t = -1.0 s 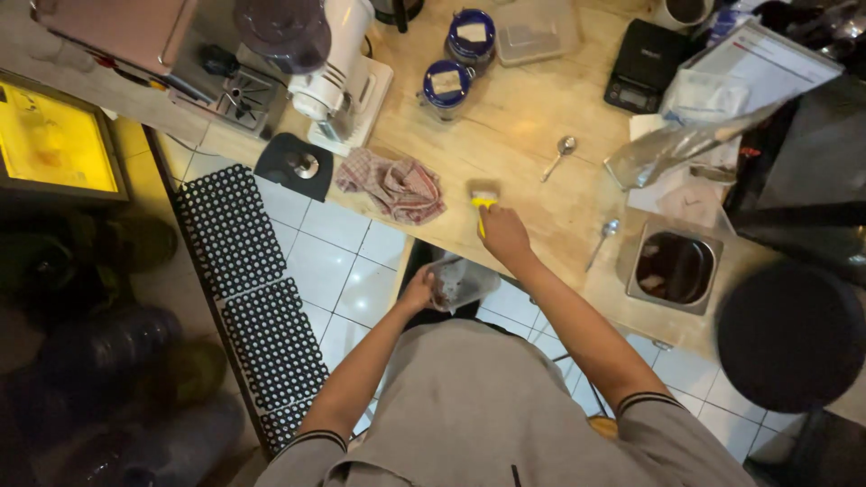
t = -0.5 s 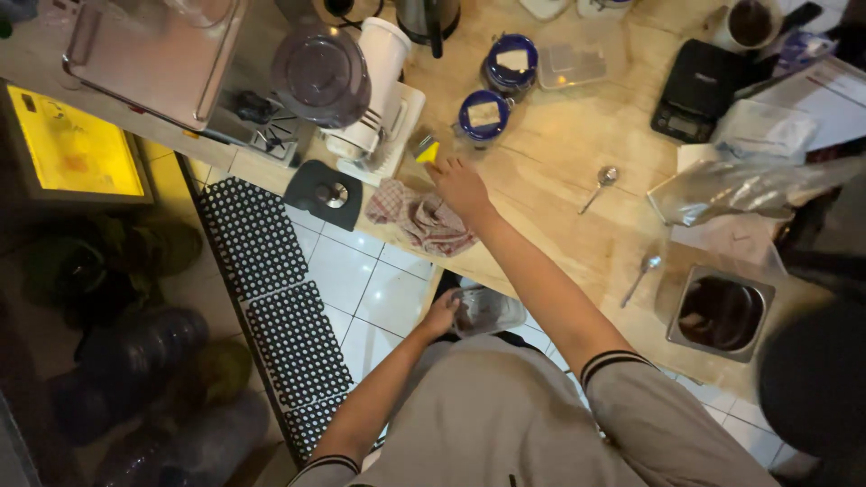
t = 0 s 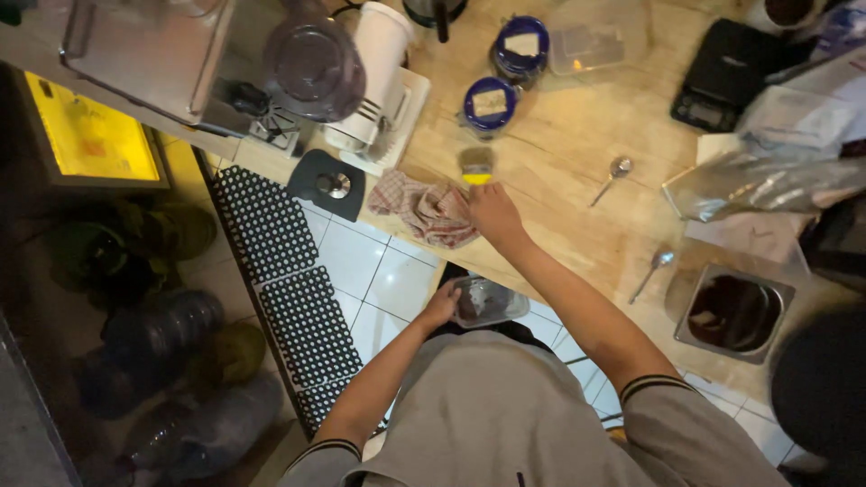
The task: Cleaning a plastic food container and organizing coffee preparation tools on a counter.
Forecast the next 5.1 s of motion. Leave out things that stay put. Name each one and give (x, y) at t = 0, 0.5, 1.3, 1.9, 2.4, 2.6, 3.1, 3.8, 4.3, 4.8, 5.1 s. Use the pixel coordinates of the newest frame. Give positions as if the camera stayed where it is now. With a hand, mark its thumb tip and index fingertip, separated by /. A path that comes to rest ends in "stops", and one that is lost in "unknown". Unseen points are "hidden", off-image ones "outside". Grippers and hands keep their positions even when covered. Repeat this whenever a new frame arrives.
yellow-handled brush: (476, 177) (523, 274) (552, 313) (560, 302) (595, 291) (570, 292) (585, 288) (578, 297) (587, 295) (584, 299) (555, 315)
left hand: (463, 287)/(464, 280) (475, 298)/(480, 283) (485, 294)/(492, 285) (474, 301)/(471, 286) (475, 301)/(472, 286) (476, 299)/(472, 284) (474, 297)/(476, 283) (475, 295)/(472, 279) (476, 296)/(474, 283) (473, 295)/(474, 280) (469, 289)/(465, 276)
right hand: (469, 202)/(474, 198) (521, 298)/(521, 299) (552, 325)/(558, 317) (564, 329)/(561, 301) (591, 312)/(592, 292) (562, 307)/(562, 294) (565, 322)/(582, 291) (573, 324)/(573, 301) (583, 321)/(584, 296) (581, 322)/(582, 300) (559, 335)/(559, 315)

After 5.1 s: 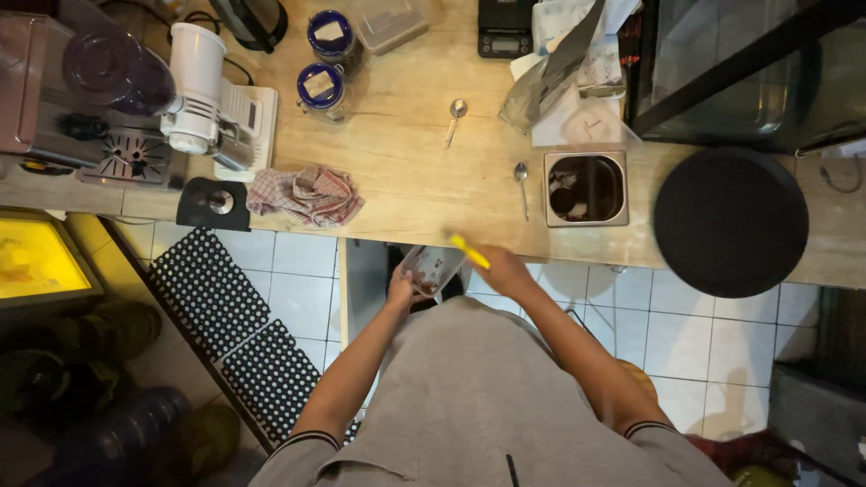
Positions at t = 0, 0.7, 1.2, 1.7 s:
yellow-handled brush: (465, 249) (466, 235) (448, 254) (458, 252)
right hand: (473, 265)/(471, 249) (475, 260)/(467, 239) (461, 266)/(449, 253) (467, 265)/(458, 249)

